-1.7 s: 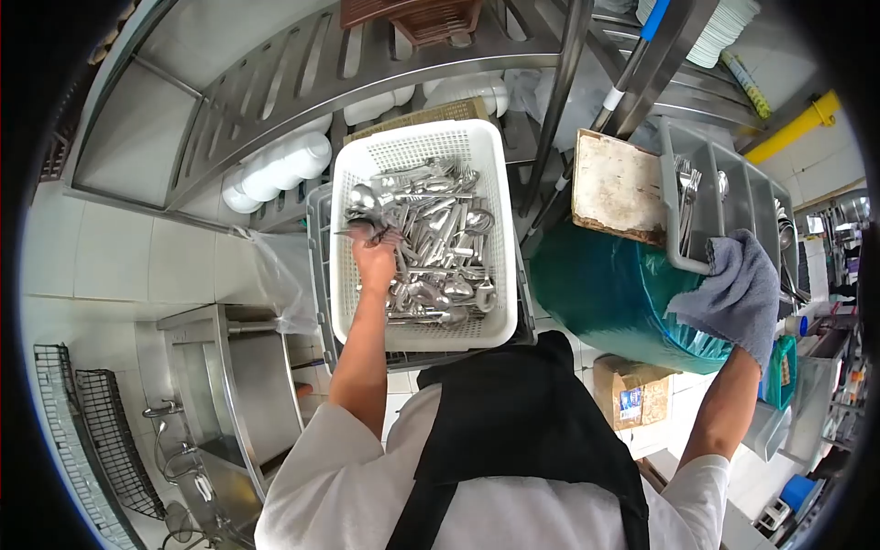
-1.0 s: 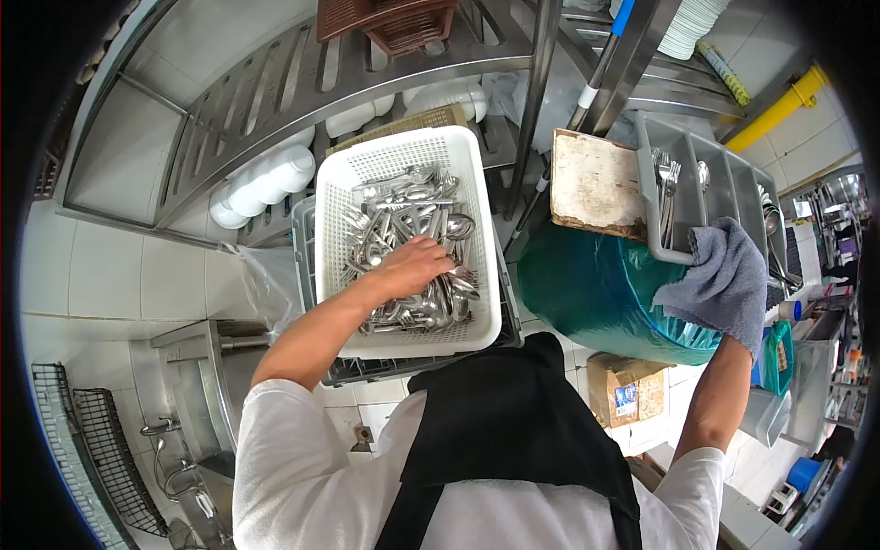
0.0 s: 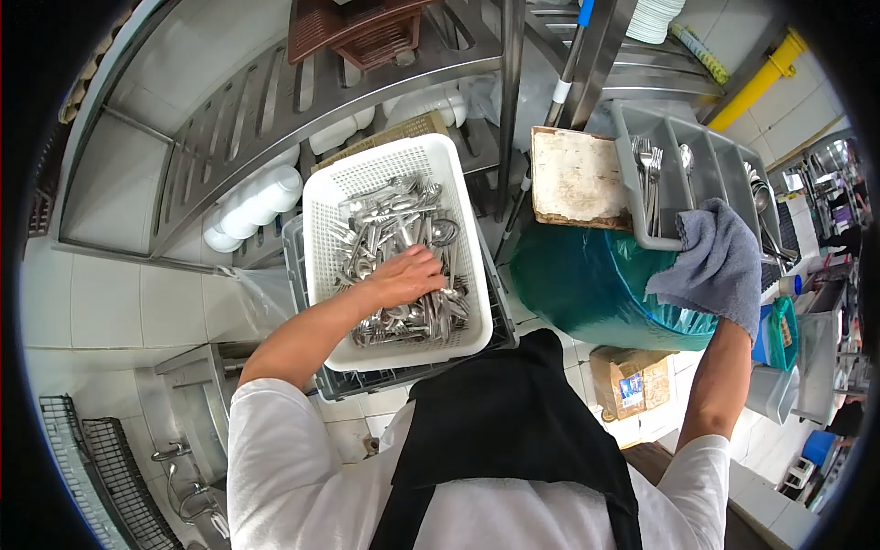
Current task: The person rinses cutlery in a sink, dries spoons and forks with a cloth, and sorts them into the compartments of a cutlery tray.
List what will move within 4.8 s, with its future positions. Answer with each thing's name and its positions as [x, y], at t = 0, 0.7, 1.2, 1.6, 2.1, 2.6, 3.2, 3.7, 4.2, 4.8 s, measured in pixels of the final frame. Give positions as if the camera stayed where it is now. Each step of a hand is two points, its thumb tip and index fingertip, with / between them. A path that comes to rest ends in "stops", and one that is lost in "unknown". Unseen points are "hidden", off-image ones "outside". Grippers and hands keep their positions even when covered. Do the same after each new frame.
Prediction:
bunch of spoons and forks: [437, 302] [441, 304] [380, 259] [402, 260] [411, 270] [401, 284] [329, 266] [324, 292] [372, 253] [427, 291]
left hand: [426, 280]/[432, 283] [436, 282]/[442, 281] [374, 266]/[377, 248] [391, 257]/[402, 248] [400, 253]/[405, 249] [388, 271]/[393, 262] [342, 264]/[334, 253] [348, 276]/[346, 270] [388, 259]/[384, 262] [411, 288]/[418, 279]

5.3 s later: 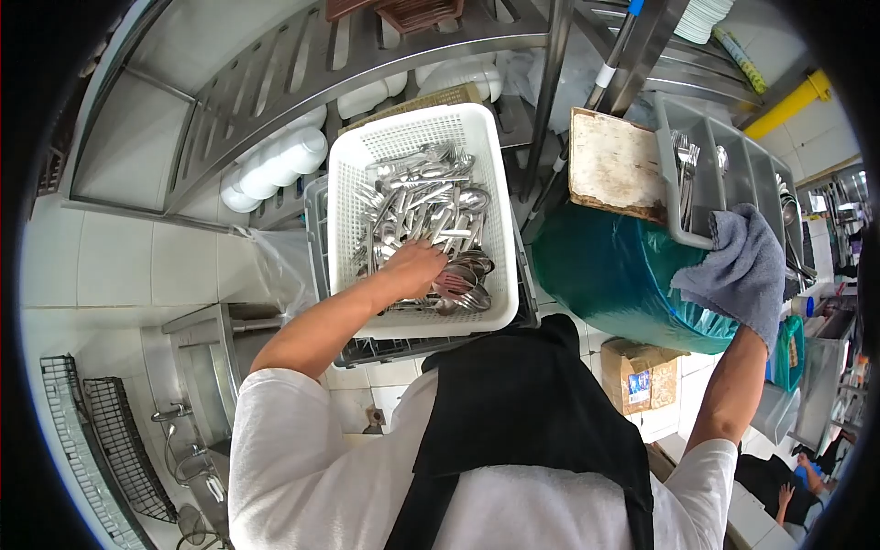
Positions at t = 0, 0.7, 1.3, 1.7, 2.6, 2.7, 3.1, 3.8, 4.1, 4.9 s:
grey cloth: [738, 272] [738, 271] [736, 270] [737, 272] [738, 286] [749, 296] [753, 396] [724, 421] [753, 425] [777, 436]
bunch of spoons and forks: [448, 285] [419, 254] [382, 243] [372, 242] [386, 268] [422, 288] [588, 337] [663, 387] [682, 400] [683, 410]
left hand: [429, 270]/[434, 266] [411, 260]/[413, 235] [399, 224]/[395, 220] [384, 229]/[386, 224] [394, 254]/[404, 246] [441, 280]/[450, 271] [607, 358]/[599, 341] [672, 394]/[669, 388] [688, 406]/[689, 401] [691, 421]/[690, 418]
right hand: [722, 242]/[739, 214] [727, 236]/[743, 212] [722, 238]/[738, 212] [723, 234]/[734, 217] [727, 239]/[735, 229] [741, 252]/[747, 242] [734, 376]/[738, 372] [721, 400]/[732, 395] [766, 399]/[773, 397] [806, 399]/[798, 400]

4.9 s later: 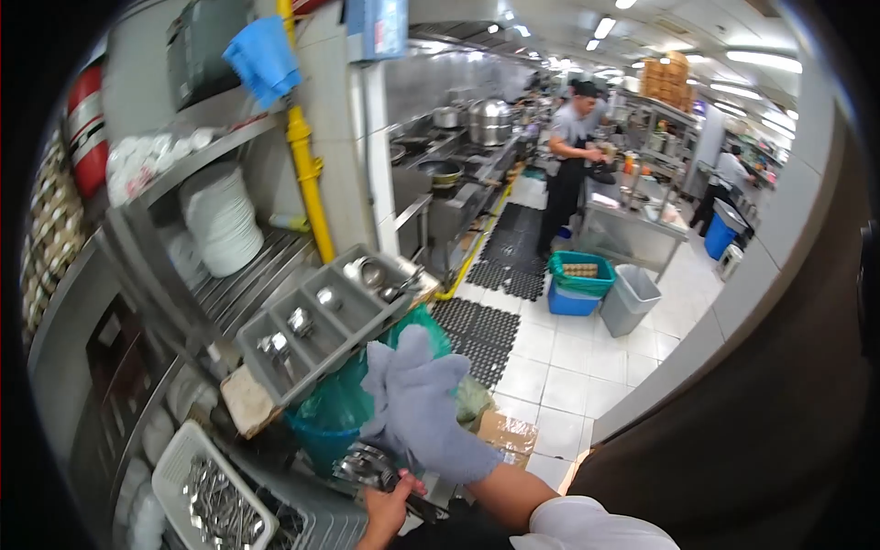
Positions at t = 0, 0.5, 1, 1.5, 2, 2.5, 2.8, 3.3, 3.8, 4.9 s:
grey cloth: [424, 403] [369, 423] [357, 467] [349, 483] [327, 411] [379, 454] [384, 479] [368, 493] [368, 490] [309, 462]
bunch of spoons and forks: [384, 476] [357, 483] [325, 486] [309, 495] [317, 508] [310, 501] [321, 496] [314, 503] [307, 494] [306, 497]
steel spoon: hidden [366, 467] [317, 408] [303, 415] hidden hidden hidden hidden hidden hidden
left hand: [406, 472]/[404, 471] [380, 484]/[379, 482] [346, 492]/[346, 485] [323, 494]/[326, 492] [339, 514]/[343, 507] [330, 506]/[337, 498] [338, 500]/[345, 497] [334, 509]/[339, 497] [335, 502]/[333, 499] [325, 504]/[326, 502]
right hand: [393, 361]/[388, 373] [343, 367]/[333, 389] [309, 437]/[320, 431] [306, 467]/[315, 465] [290, 377]/[289, 399] [354, 445]/[355, 445] [350, 466]/[344, 460] [338, 488]/[328, 473] [344, 506]/[331, 489] [263, 414]/[266, 417]

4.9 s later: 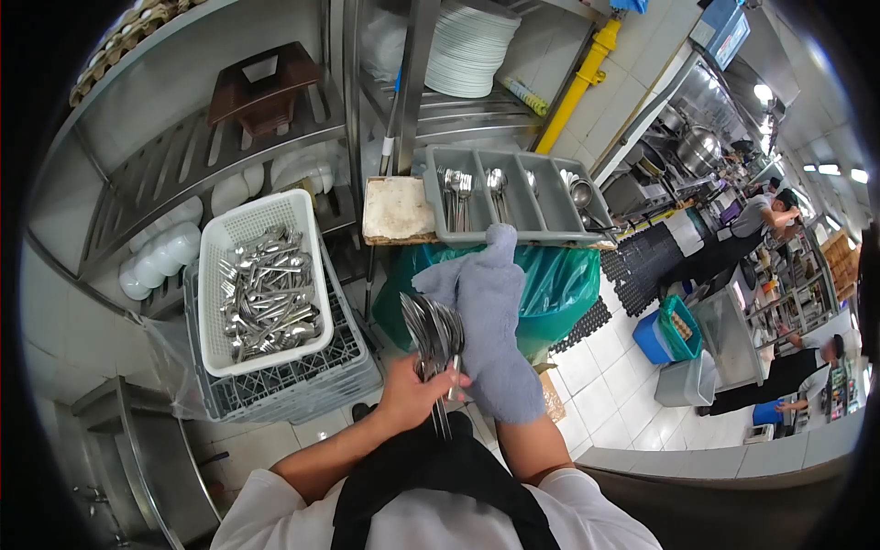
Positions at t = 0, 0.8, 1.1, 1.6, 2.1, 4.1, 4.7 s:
grey cloth: [487, 319] [440, 364] [457, 345] [554, 280] [554, 390] [511, 335] [516, 385]
bunch of spoons and forks: [436, 348] [384, 312] [397, 327] [418, 352] [476, 332] [421, 338] [434, 319]
steel spoon: hidden [459, 269] [476, 254] hidden hidden hidden hidden
left hand: [453, 367]/[453, 365] [396, 334]/[394, 326] [412, 338]/[414, 339] [435, 368]/[436, 363] [490, 349]/[489, 343] [443, 354]/[443, 350] [454, 335]/[452, 333]
right hand: [480, 243]/[470, 246] [430, 295]/[441, 296] [484, 280]/[432, 302] [539, 246]/[532, 252] [530, 371]/[545, 357] [518, 286]/[521, 291] [497, 335]/[505, 335]

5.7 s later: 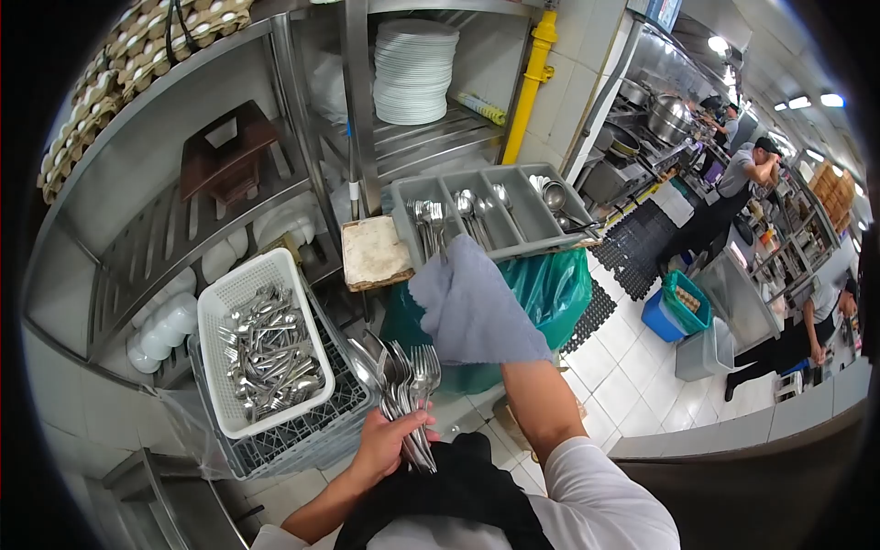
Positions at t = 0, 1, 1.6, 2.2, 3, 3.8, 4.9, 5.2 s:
grey cloth: [472, 305] [487, 367] [475, 398] [478, 359] [454, 395] [472, 391] [519, 379] [533, 374]
bunch of spoons and forks: [401, 390] [403, 368] [379, 370] [407, 382] [397, 372] [395, 364] [441, 373] [438, 381]
steel fork: hidden [435, 380] [425, 350] [429, 329] [436, 295] hidden hidden hidden
left hand: [422, 411]/[424, 400] [421, 389]/[422, 388] [404, 389]/[402, 385] [429, 400]/[431, 395] [419, 392]/[420, 386] [420, 385]/[417, 382] [458, 403]/[456, 399] [461, 402]/[457, 397]
right hand: [444, 297]/[454, 294] [462, 337]/[464, 333] [439, 362]/[440, 345] [421, 316]/[452, 325] [409, 390]/[428, 351] [416, 371]/[425, 366] [490, 367]/[506, 359] [517, 311]/[542, 311]

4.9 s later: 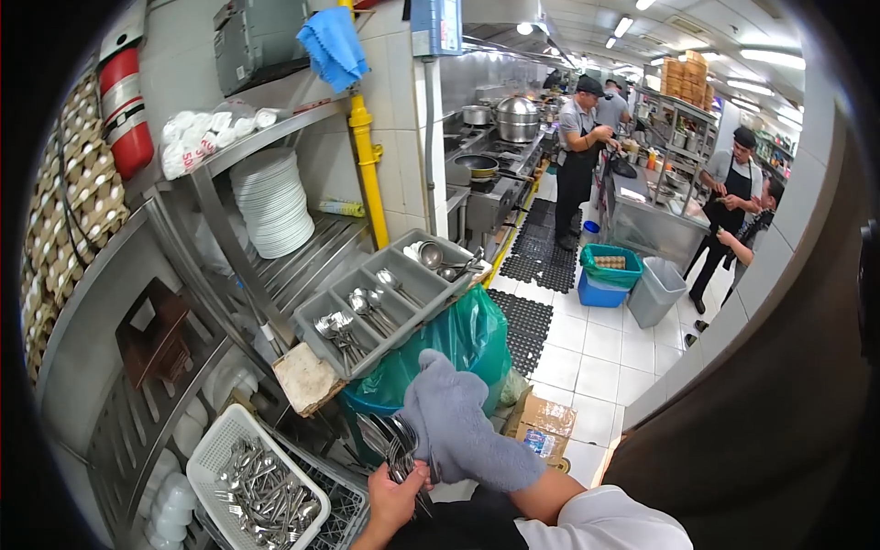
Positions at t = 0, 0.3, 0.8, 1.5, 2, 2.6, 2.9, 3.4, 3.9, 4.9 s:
grey cloth: [461, 423] [457, 415] [456, 456] [422, 432] [431, 457] [478, 430] [483, 412] [470, 444] [511, 393] [470, 426]
bunch of spoons and forks: [395, 450] [394, 457] [361, 450] [372, 472] [358, 462] [394, 444] [389, 446] [392, 441] [385, 446] [391, 451]
steel fork: hidden [425, 448] [404, 383] [352, 369] hidden hidden hidden hidden hidden hidden
steel fork: hidden hidden hidden hidden hidden [426, 454] [429, 438] [420, 454] [424, 429] [429, 438]
left hand: [422, 467]/[419, 464] [421, 464]/[417, 462] [384, 450]/[380, 449] [400, 490]/[399, 474] [384, 474]/[386, 470] [421, 459]/[421, 461] [413, 462]/[413, 465] [418, 459]/[418, 462] [412, 464]/[411, 466] [422, 463]/[419, 461]
right hand: [430, 426]/[440, 413] [413, 375]/[438, 362] [423, 451]/[423, 435] [370, 413]/[380, 409] [375, 466]/[372, 449] [446, 416]/[451, 411] [464, 393]/[467, 390] [423, 427]/[424, 416] [476, 376]/[486, 362] [438, 415]/[443, 396]

